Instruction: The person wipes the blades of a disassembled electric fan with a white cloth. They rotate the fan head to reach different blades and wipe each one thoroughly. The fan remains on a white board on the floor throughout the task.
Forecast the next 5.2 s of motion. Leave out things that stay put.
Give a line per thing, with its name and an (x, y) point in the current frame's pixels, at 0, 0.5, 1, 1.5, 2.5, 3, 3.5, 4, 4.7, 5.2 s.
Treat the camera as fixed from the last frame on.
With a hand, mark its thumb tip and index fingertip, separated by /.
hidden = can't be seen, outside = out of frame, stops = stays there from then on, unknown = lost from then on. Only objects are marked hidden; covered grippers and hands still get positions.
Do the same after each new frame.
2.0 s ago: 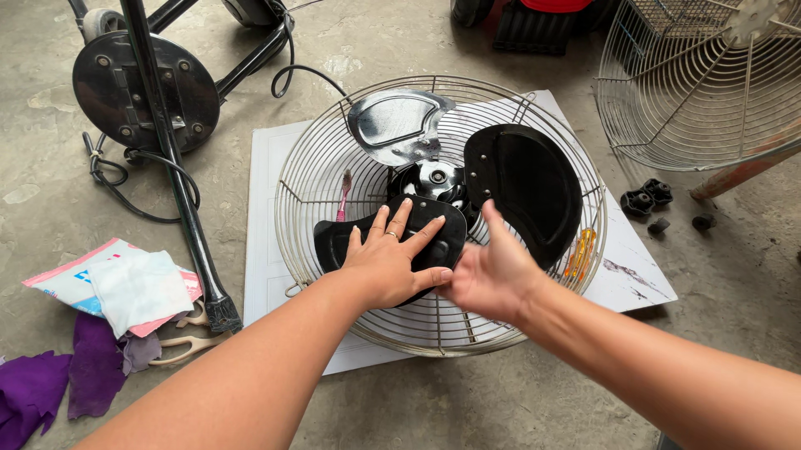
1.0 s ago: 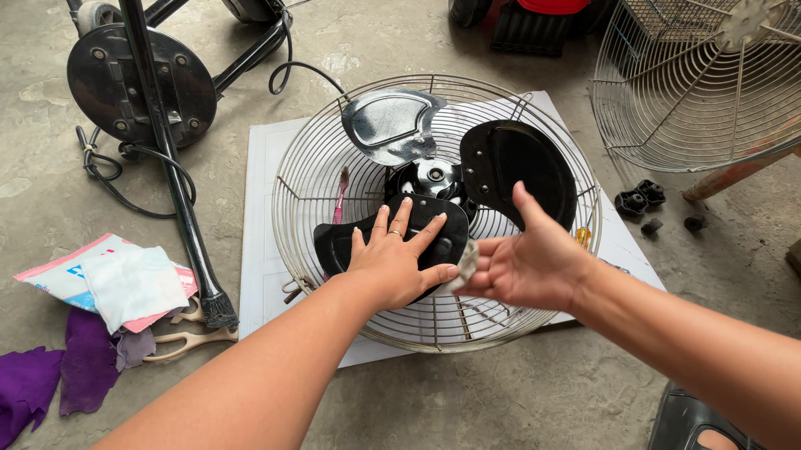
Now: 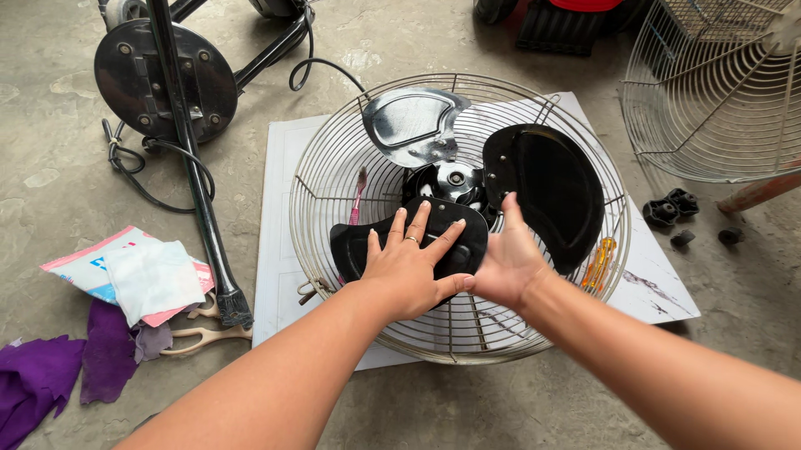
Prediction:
small soiled white cloth: (492, 254) (497, 243) (449, 309) (442, 312) (486, 256) (481, 215) (484, 213) (496, 256) (490, 219) (490, 221)
right hand: (513, 191)/(438, 219) (555, 171)/(450, 220) (518, 211)/(442, 283) (505, 229)/(438, 289) (530, 193)/(454, 236) (543, 167)/(465, 212) (536, 154)/(459, 208) (534, 184)/(470, 247) (544, 161)/(472, 217) (547, 168)/(474, 224)

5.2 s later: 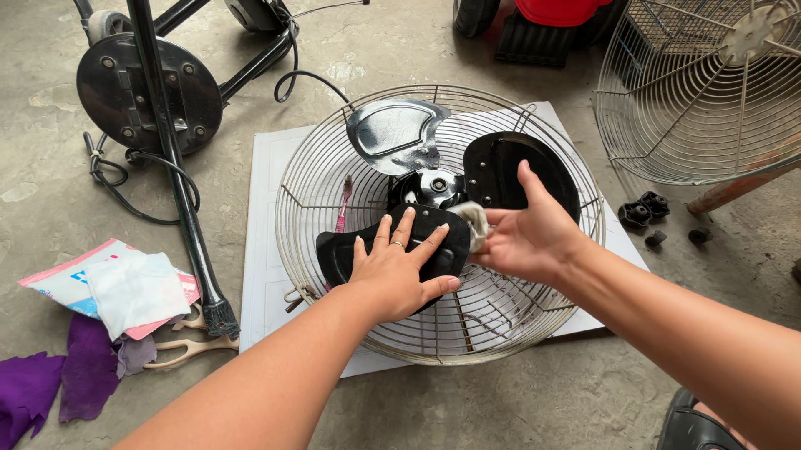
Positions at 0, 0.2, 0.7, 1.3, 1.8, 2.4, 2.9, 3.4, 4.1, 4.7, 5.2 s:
small soiled white cloth: (473, 221) (471, 219) (464, 214) (507, 250) (537, 232) (550, 256) (561, 275) (550, 283) (535, 295) hidden hidden
left hand: (462, 285)/(446, 228) (461, 286)/(447, 228) (462, 284)/(447, 227) (467, 282)/(448, 226) (474, 280)/(464, 236) (484, 326)/(483, 244) (493, 322)/(487, 239) (477, 326)/(481, 243) (455, 334)/(471, 250) (441, 304)/(440, 233) (442, 312)/(438, 237)
right hand: (525, 171)/(457, 224) (498, 184)/(423, 221) (519, 167)/(445, 216) (516, 201)/(488, 241) (549, 193)/(515, 219) (560, 190)/(514, 245) (553, 226)/(539, 265) (540, 204)/(514, 255) (541, 212)/(507, 275) (526, 197)/(459, 240) (516, 186)/(448, 215)

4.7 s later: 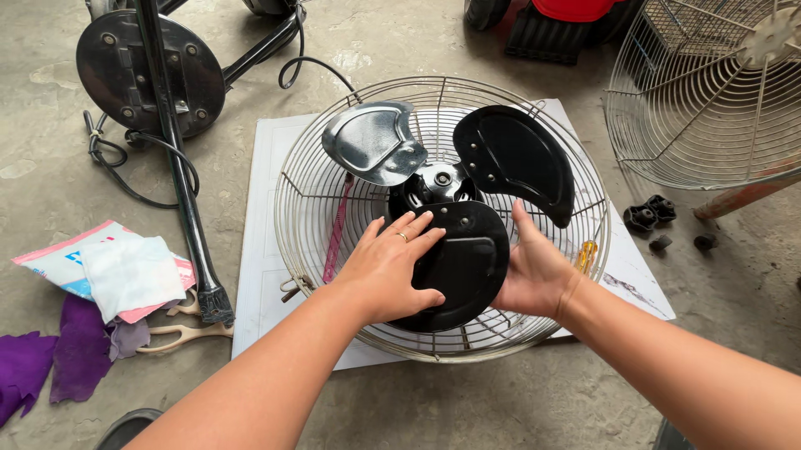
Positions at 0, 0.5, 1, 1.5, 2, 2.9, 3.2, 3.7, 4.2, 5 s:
small soiled white cloth: hidden hidden hidden (465, 192) (476, 187) (496, 215) (504, 211) (521, 262) (515, 266) (483, 198)
right hand: (529, 197)/(459, 238) (519, 186)/(449, 213) (517, 187)/(467, 212) (500, 163)/(467, 192) (494, 151)/(471, 182) (497, 199)/(483, 223) (506, 173)/(490, 217) (528, 186)/(509, 254) (519, 225)/(505, 252) (478, 279)/(491, 214)

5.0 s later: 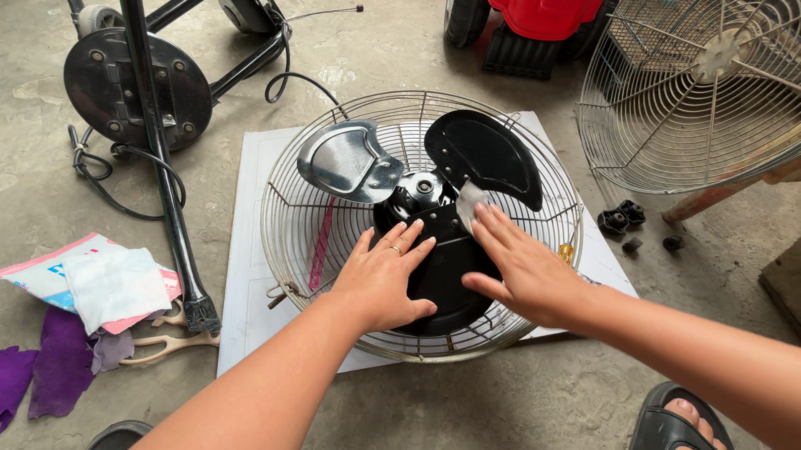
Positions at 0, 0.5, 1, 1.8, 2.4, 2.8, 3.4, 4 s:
small soiled white cloth: (471, 204) (429, 201) (451, 209) (438, 177) (431, 168) (426, 170) (459, 174) (437, 187)
right hand: (467, 282)/(478, 219) (446, 262)/(436, 214) (462, 281)/(455, 220) (427, 225)/(441, 179) (424, 224)/(435, 175) (414, 233)/(425, 182) (445, 216)/(457, 181) (424, 246)/(437, 191)

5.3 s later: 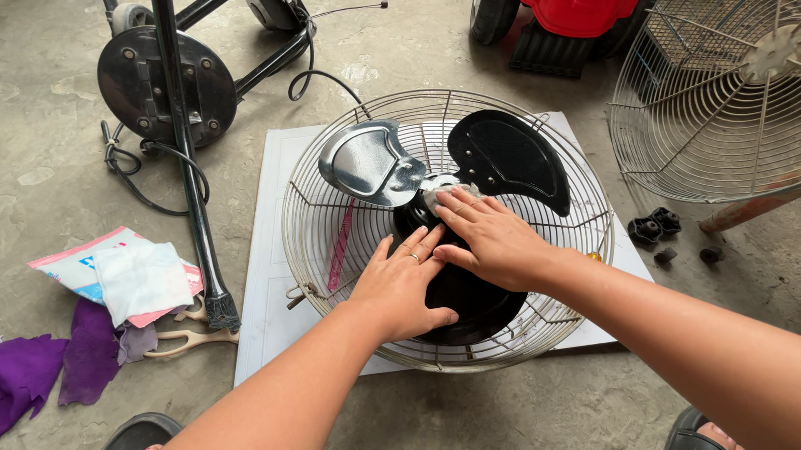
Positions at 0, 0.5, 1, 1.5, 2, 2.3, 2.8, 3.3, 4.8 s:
small soiled white cloth: (448, 196) (471, 204) (494, 213) (518, 222) (549, 242) (516, 282) (461, 350) hidden (535, 258)
left hand: (452, 322)/(447, 249) (452, 320)/(451, 243) (451, 321)/(452, 244) (452, 322)/(451, 245) (480, 315)/(465, 241) (486, 312)/(467, 238) (466, 317)/(457, 240) stops
right hand: (439, 250)/(438, 201) (514, 203)/(488, 243) (540, 178)/(488, 225) (564, 171)/(501, 222) (606, 181)/(548, 232) (579, 225)/(507, 279) (556, 248)/(473, 298) (576, 182)/(487, 210) (551, 187)/(521, 233)

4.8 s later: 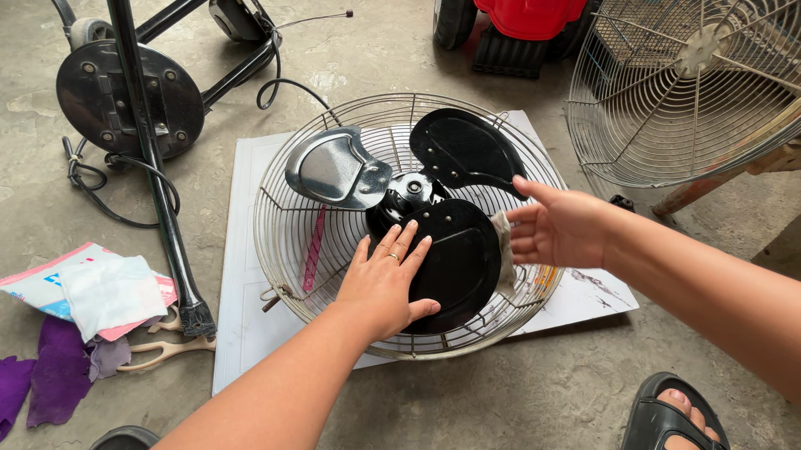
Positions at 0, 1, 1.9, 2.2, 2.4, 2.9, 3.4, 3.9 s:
small soiled white cloth: (503, 247) hidden (491, 298) (499, 240) (494, 221) (489, 207) (490, 313) (481, 319)
right hand: (514, 180)/(489, 226) (486, 227)/(478, 230) (487, 255)/(481, 267) (490, 200)/(481, 215) (483, 201)/(470, 219) (496, 175)/(480, 206) (504, 220)/(482, 266) (503, 232)/(472, 273)

